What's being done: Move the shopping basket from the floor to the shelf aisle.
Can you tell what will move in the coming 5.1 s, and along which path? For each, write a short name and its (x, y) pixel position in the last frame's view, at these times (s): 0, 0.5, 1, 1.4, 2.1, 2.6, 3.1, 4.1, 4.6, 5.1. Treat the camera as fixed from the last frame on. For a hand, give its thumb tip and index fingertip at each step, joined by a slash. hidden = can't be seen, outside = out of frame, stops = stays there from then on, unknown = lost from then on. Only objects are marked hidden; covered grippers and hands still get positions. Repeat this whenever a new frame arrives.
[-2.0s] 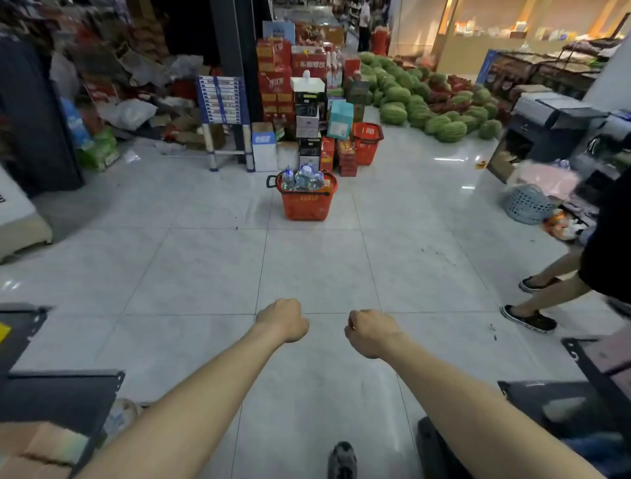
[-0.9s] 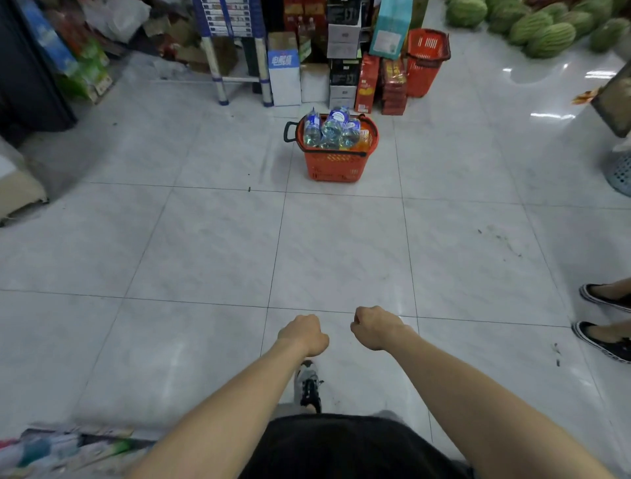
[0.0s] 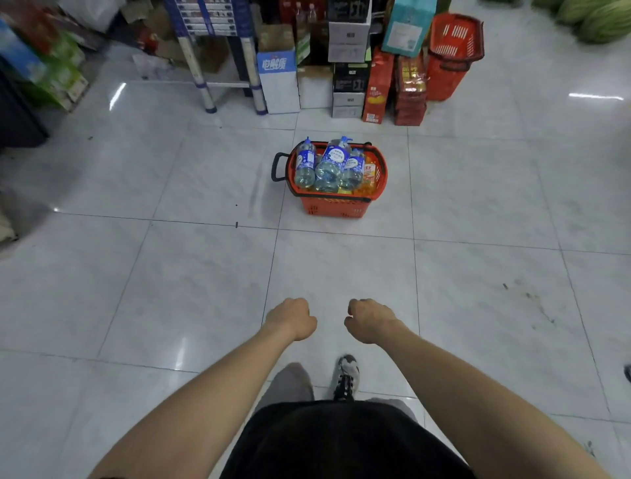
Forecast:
red shopping basket with black handles: (335, 178) (335, 178) (335, 178) (335, 178) (335, 178) (334, 183) (334, 191) (333, 183) (336, 170) (342, 172)
large blue dish soap pump bottle: (332, 164) (332, 164) (332, 164) (332, 164) (332, 164) (332, 172) (333, 182) (330, 169) (333, 153) (336, 152)
left hand: (306, 317)/(304, 316) (296, 214)/(295, 213) (296, 164)/(296, 168) (318, 135)/(315, 142) (303, 140)/(302, 144) (295, 155)/(292, 164) (289, 163)/(289, 172) (282, 147)/(279, 158) (285, 124)/(282, 135) (303, 114)/(298, 124)
right hand: (349, 315)/(355, 310) (333, 218)/(339, 219) (334, 157)/(337, 161) (352, 132)/(353, 136) (368, 139)/(367, 146) (370, 158)/(380, 164) (374, 168)/(381, 173) (385, 160)/(391, 161) (394, 152)/(401, 155) (396, 167)/(404, 174)

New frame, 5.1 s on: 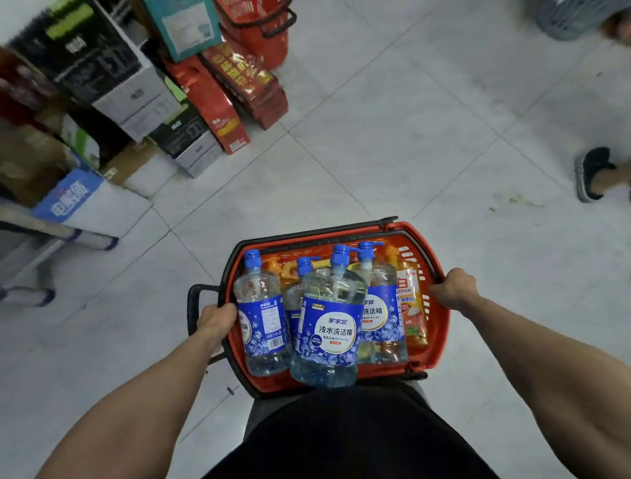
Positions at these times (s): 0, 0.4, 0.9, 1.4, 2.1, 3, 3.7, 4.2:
red shopping basket with black handles: (333, 308) (379, 358) (468, 452) outside outside outside outside outside
large blue dish soap pump bottle: (328, 324) (371, 367) (463, 454) outside outside outside outside outside
left hand: (233, 310)/(235, 318) (300, 291)/(292, 296) (446, 342)/(423, 329) (599, 412)/(567, 387) outside outside outside outside
right hand: (420, 287)/(436, 288) (473, 406)/(489, 419) outside outside outside outside outside outside

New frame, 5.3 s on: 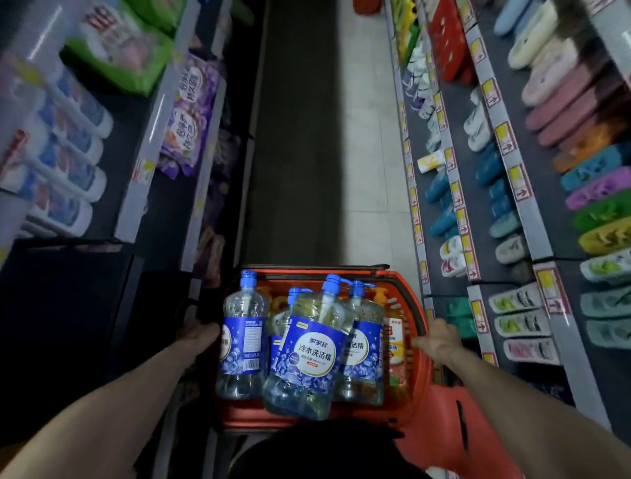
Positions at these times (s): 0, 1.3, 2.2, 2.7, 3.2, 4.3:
red shopping basket with black handles: (319, 349) (329, 150) (344, 88) (350, 95) (355, 113) (362, 109)
large blue dish soap pump bottle: (309, 354) (321, 148) (342, 87) (349, 96) (355, 115) (365, 110)
left hand: (216, 329)/(198, 321) (253, 136)/(244, 147) (289, 76)/(283, 88) (302, 83)/(295, 95) (311, 105)/(305, 118) (325, 92)/(321, 104)
right hand: (414, 344)/(424, 344) (391, 145)/(402, 139) (399, 88)/(407, 81) (397, 94)/(404, 97) (397, 110)/(404, 113) (403, 114)/(410, 117)

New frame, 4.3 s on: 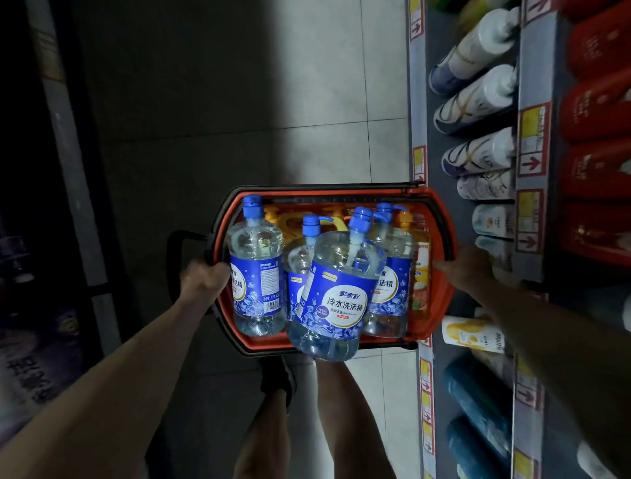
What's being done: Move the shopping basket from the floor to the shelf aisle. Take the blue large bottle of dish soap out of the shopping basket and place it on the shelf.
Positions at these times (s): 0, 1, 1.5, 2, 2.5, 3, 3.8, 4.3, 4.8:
large blue dish soap pump bottle: (336, 293) (336, 293) (336, 293) (336, 293) (339, 292) (331, 304) outside hidden hidden
left hand: (223, 267)/(223, 266) (228, 350)/(228, 321) (277, 361)/(270, 342) (316, 267)/(313, 262) (319, 240)/(318, 247) (299, 264)/(306, 271) outside unknown
right hand: (430, 266)/(445, 264) (411, 337)/(417, 318) (380, 356)/(392, 315) (354, 289)/(353, 295) (343, 277)/(352, 284) (322, 298)/(350, 282) outside unknown

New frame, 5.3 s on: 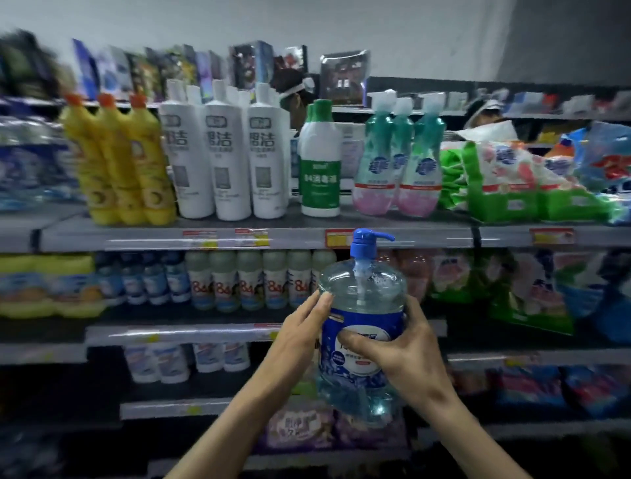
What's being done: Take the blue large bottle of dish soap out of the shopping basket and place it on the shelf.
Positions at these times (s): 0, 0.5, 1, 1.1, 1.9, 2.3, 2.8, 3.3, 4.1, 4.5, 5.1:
large blue dish soap pump bottle: (361, 336) (168, 341) outside outside outside outside outside (24, 168) (41, 163) (49, 163) (50, 163)
left hand: (336, 290)/(340, 285) (131, 308)/(149, 298) outside outside outside outside outside (4, 199)/(11, 198) (6, 204)/(20, 188) (13, 210)/(33, 189) (4, 211)/(36, 198)
right hand: (341, 344)/(372, 297) (146, 341)/(189, 283) outside outside outside outside outside/(5, 157) (3, 203)/(38, 178) (40, 202)/(80, 197) (49, 200)/(88, 194) (45, 199)/(85, 195)

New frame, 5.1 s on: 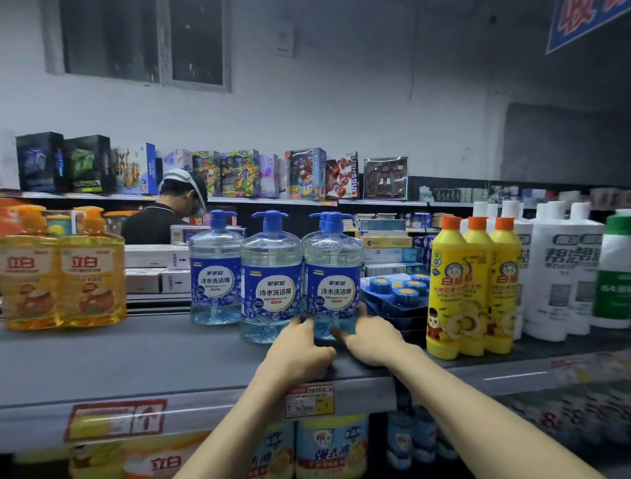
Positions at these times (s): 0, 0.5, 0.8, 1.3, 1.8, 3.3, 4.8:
left hand: (331, 350)/(318, 325) (327, 353)/(315, 356) (422, 395)/(395, 390) outside outside unknown
right hand: (328, 325)/(343, 314) (351, 346)/(363, 333) (458, 402)/(454, 368) outside outside unknown

